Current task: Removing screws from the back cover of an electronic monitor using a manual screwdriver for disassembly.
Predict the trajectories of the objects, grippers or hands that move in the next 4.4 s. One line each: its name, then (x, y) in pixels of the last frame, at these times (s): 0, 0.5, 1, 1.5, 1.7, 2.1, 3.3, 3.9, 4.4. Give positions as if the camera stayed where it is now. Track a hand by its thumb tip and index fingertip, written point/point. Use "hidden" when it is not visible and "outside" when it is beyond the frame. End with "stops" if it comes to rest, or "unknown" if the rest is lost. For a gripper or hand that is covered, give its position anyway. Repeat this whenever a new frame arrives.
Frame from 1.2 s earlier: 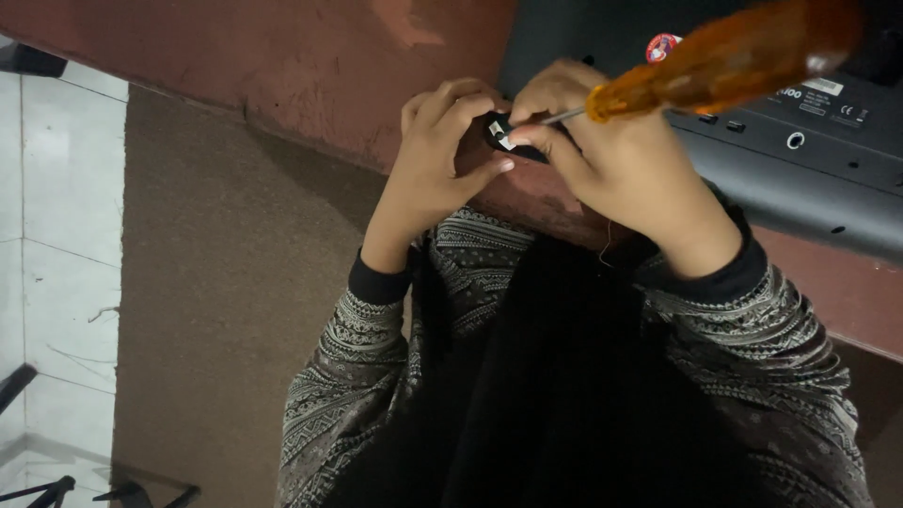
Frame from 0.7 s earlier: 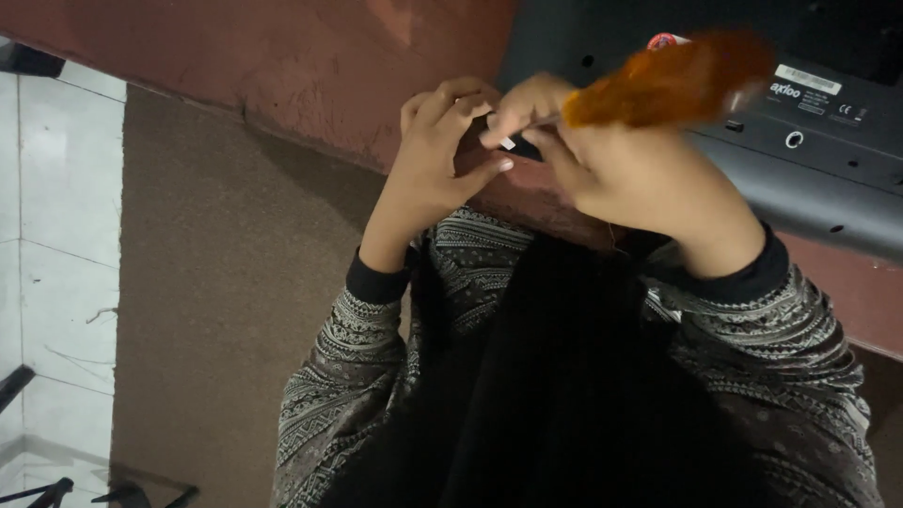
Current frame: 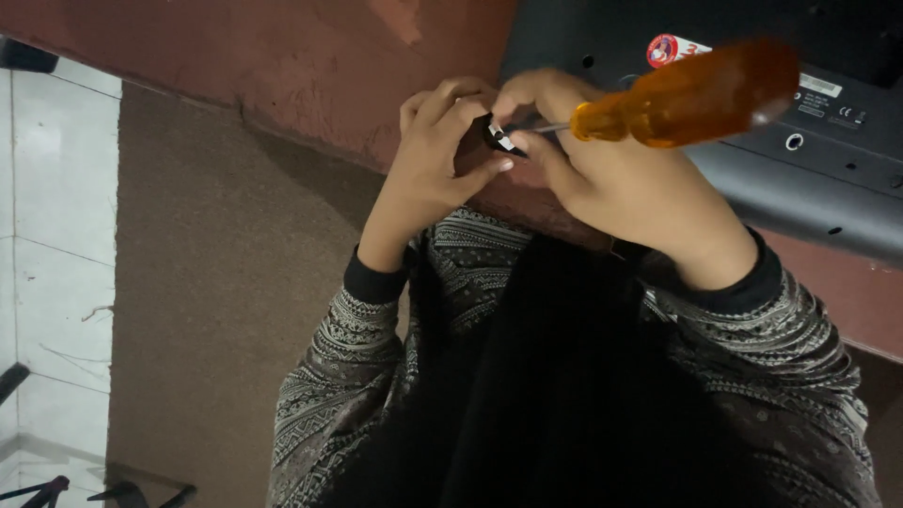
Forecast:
orange-handled screwdriver: (595, 120) (586, 133) (673, 85) (750, 42) (827, 22) (750, 14) (788, 167) (778, 172) (849, 203)
black monitor: (804, 63) (804, 63) (804, 63) (804, 63) (804, 63) (804, 63) (804, 63) outside (858, 4)
left hand: (515, 159)/(503, 113) (515, 157)/(500, 118) (515, 160)/(503, 114) (489, 133)/(484, 129) (437, 99)/(429, 91) (323, 65)/(320, 83) (334, 37)/(350, 28) (575, 176)/(578, 103) (580, 208)/(581, 158)
right hand: (527, 137)/(507, 112) (523, 139)/(493, 129) (526, 122)/(520, 123) (554, 98)/(538, 104) (597, 39)/(568, 56) outside (648, 114)/(637, 102) (633, 110)/(603, 99) (807, 16)/outside

